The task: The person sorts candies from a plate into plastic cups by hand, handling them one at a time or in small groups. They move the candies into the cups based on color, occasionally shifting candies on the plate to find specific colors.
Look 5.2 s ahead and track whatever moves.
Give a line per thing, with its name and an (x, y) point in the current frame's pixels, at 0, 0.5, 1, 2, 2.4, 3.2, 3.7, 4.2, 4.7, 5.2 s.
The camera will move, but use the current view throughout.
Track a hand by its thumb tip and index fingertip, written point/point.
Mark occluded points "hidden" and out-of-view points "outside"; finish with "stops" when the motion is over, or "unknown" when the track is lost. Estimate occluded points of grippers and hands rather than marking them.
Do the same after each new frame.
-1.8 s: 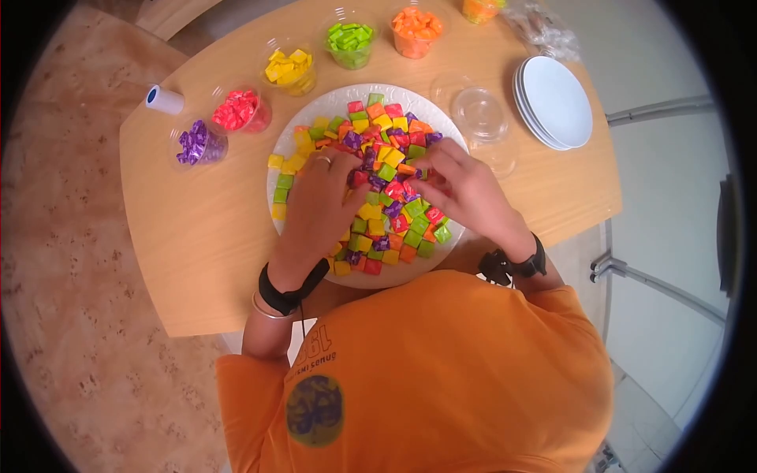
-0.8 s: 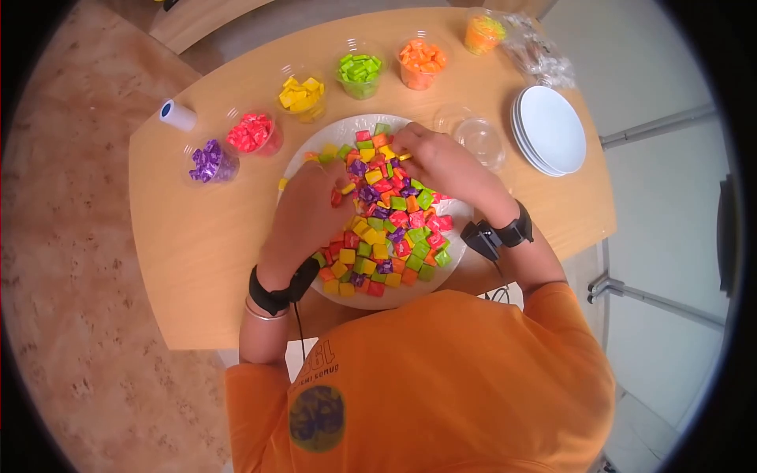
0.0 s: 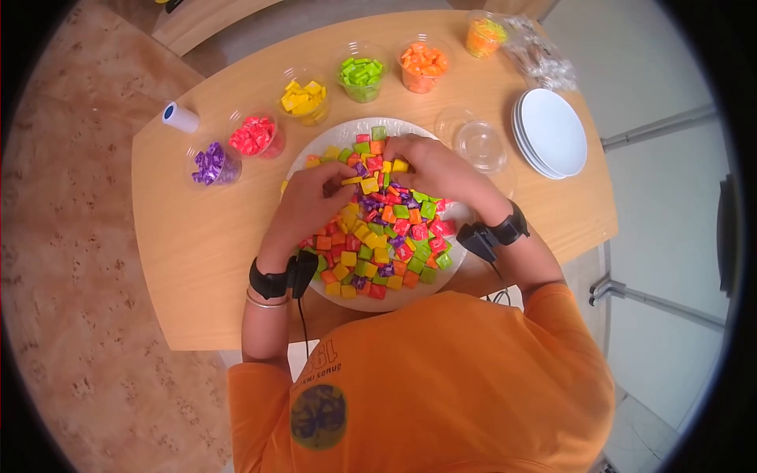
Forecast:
bunch of yellow candies: (399, 167) (395, 173) (397, 160) hidden hidden hidden (340, 106) hidden hidden hidden
bunch of yellow candies: (351, 181) (321, 173) (328, 183) (315, 177) (292, 161) (299, 85) (301, 88) hidden hidden hidden
left hand: (353, 190)/(350, 178) (321, 180)/(316, 167) (327, 194)/(329, 172) (322, 189)/(318, 165) (299, 177)/(298, 156) (294, 94)/(292, 81) (281, 92)/(275, 88) (291, 101)/(280, 107) (293, 86)/(288, 79) (296, 234)/(291, 209)
right hand: (397, 178)/(392, 161) (397, 179)/(394, 163) (395, 171)/(387, 159) (355, 160)/(353, 150) (340, 192)/(338, 180) (346, 195)/(348, 179) (350, 120)/(361, 112) (345, 116)/(345, 113) (382, 150)/(382, 145) (451, 200)/(442, 181)

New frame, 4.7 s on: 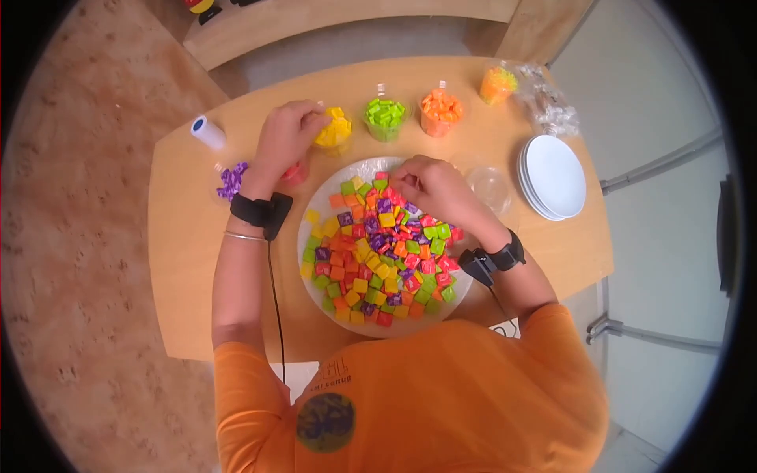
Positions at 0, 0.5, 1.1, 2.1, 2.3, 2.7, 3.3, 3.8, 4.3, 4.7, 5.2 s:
bunch of green candies: hidden hidden hidden (335, 285) (333, 281) (378, 132) hidden hidden hidden hidden hidden
bunch of green candies: hidden (437, 231) (432, 237) (416, 247) (414, 252) (409, 148) (386, 111) hidden hidden hidden hidden
left hand: (324, 119)/(319, 112) (314, 258)/(311, 234) (322, 267)/(329, 236) (338, 290)/(333, 275) (343, 287)/(337, 271) (373, 151)/(374, 134) (338, 165)/(342, 145) (263, 264)/(261, 250) (345, 322)/(340, 283) (356, 313)/(354, 282) (351, 297)/(352, 279)
right hand: (400, 188)/(400, 183) (459, 237)/(452, 220) (433, 249)/(427, 221) (418, 254)/(412, 237) (417, 262)/(412, 243) (410, 166)/(414, 150) (398, 119)/(388, 108) (487, 161)/(483, 153) (438, 287)/(432, 267) (429, 279)/(427, 255) (419, 258)/(425, 247)

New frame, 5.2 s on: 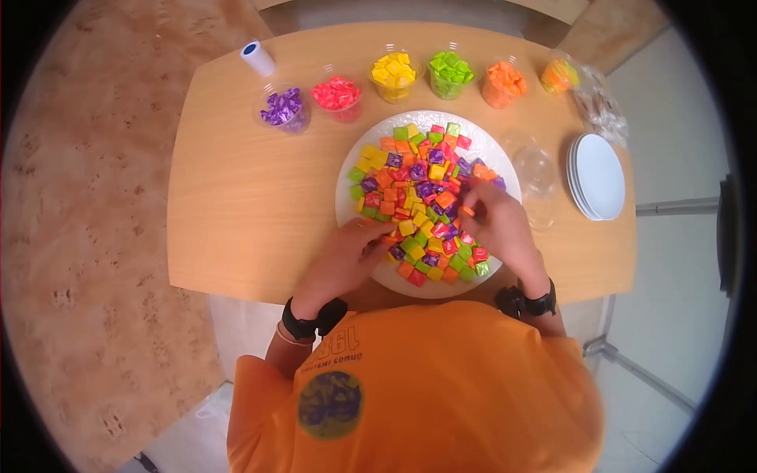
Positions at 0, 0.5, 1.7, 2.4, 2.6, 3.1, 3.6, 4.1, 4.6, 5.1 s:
bunch of orange candies: (468, 212) (448, 203) (515, 77) hidden hidden hidden hidden hidden hidden hidden
bunch of red candies: hidden hidden hidden hidden hidden hidden (458, 181) (489, 219) (505, 219) (502, 203)
left hand: (387, 246)/(392, 226) (375, 236)/(383, 211) (433, 122)/(439, 108) (400, 200)/(405, 168) (418, 199)/(428, 163) (416, 200)/(423, 176) (403, 200)/(415, 173) (401, 200)/(399, 192) (439, 236)/(447, 230) (439, 236)/(455, 229)
right hand: (466, 219)/(474, 209) (447, 214)/(449, 193) (536, 100)/(537, 94) (461, 184)/(457, 164) (446, 205)/(443, 182) (445, 219)/(448, 188) (460, 195)/(463, 175) (489, 233)/(489, 220) (499, 233)/(503, 223) (490, 242)/(488, 219)

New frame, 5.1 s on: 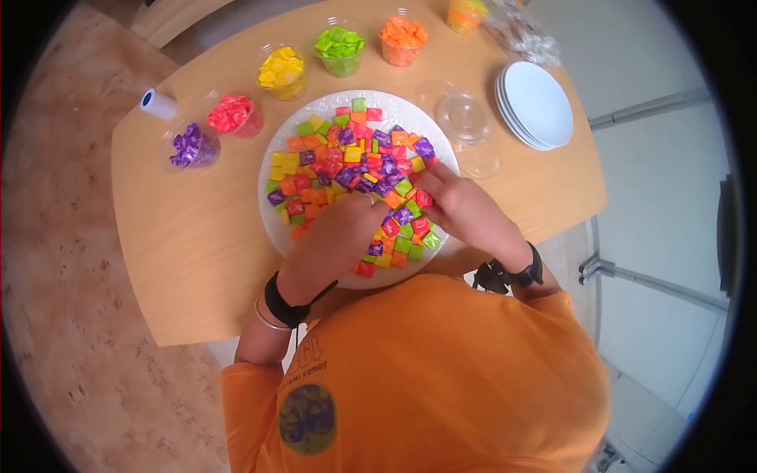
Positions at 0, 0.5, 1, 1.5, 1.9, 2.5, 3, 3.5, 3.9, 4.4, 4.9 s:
bunch of red candies: (312, 194) (310, 192) (223, 107) hidden hidden hidden hidden hidden hidden hidden hidden
bunch of red candies: (431, 166) (432, 191) (227, 99) hidden hidden hidden hidden hidden hidden hidden hidden
bunch of green candies: hidden hidden hidden hidden hidden hidden (412, 205) (430, 215) (432, 221) (432, 204) (414, 201)
bunch of green candies: hidden hidden hidden hidden hidden hidden hidden (410, 249) (416, 254) (404, 228) (390, 200)
left hand: (371, 223)/(387, 209) (319, 185)/(326, 172) (198, 112)/(200, 96) (236, 119)/(233, 96) (223, 110)/(219, 89) (275, 104)/(253, 71) (337, 225)/(335, 193) (340, 245)/(341, 228) (402, 268)/(407, 258) (416, 265)/(414, 260) (413, 256)/(410, 254)
right hand: (430, 210)/(420, 187) (431, 207)/(427, 182) (243, 96)/(237, 74) (350, 127)/(340, 113) (360, 147)/(352, 136) (471, 121)/(469, 112) (414, 217)/(410, 196) (440, 226)/(441, 205) (432, 231)/(432, 212) (437, 211)/(431, 194) (425, 211)/(416, 192)

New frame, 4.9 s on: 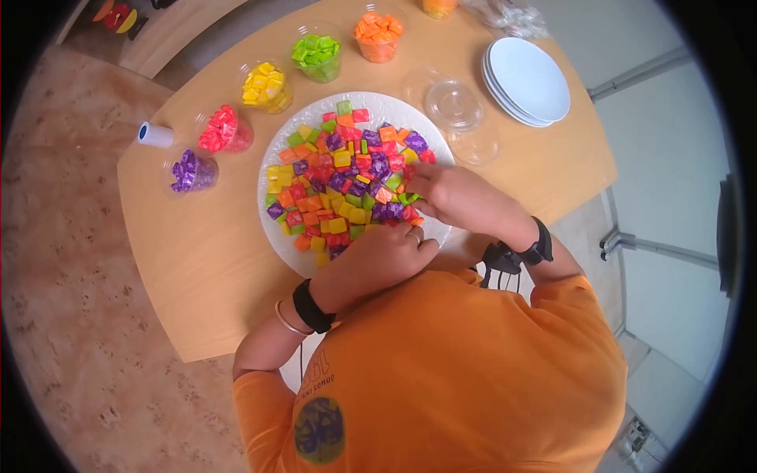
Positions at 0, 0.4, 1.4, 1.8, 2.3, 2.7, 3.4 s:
bunch of green candies: (410, 197) (409, 196) (310, 46) hidden hidden hidden hidden
bunch of green candies: (382, 200) (365, 175) hidden hidden hidden hidden hidden
green wrapped candy: hidden hidden (344, 54) (361, 68) (379, 84) (392, 95) (397, 116)
left hand: (415, 253)/(410, 252) (353, 183)/(347, 174) (216, 131)/(205, 110) (196, 176)/(176, 160) (283, 153)/(271, 123) (284, 195)/(262, 175) (212, 147)/(190, 132)
right hand: (422, 206)/(411, 188) (419, 205)/(411, 187) (336, 36)/(335, 24) (366, 56)/(364, 53) (401, 100)/(381, 97) (395, 100)/(376, 95) (405, 125)/(396, 105)

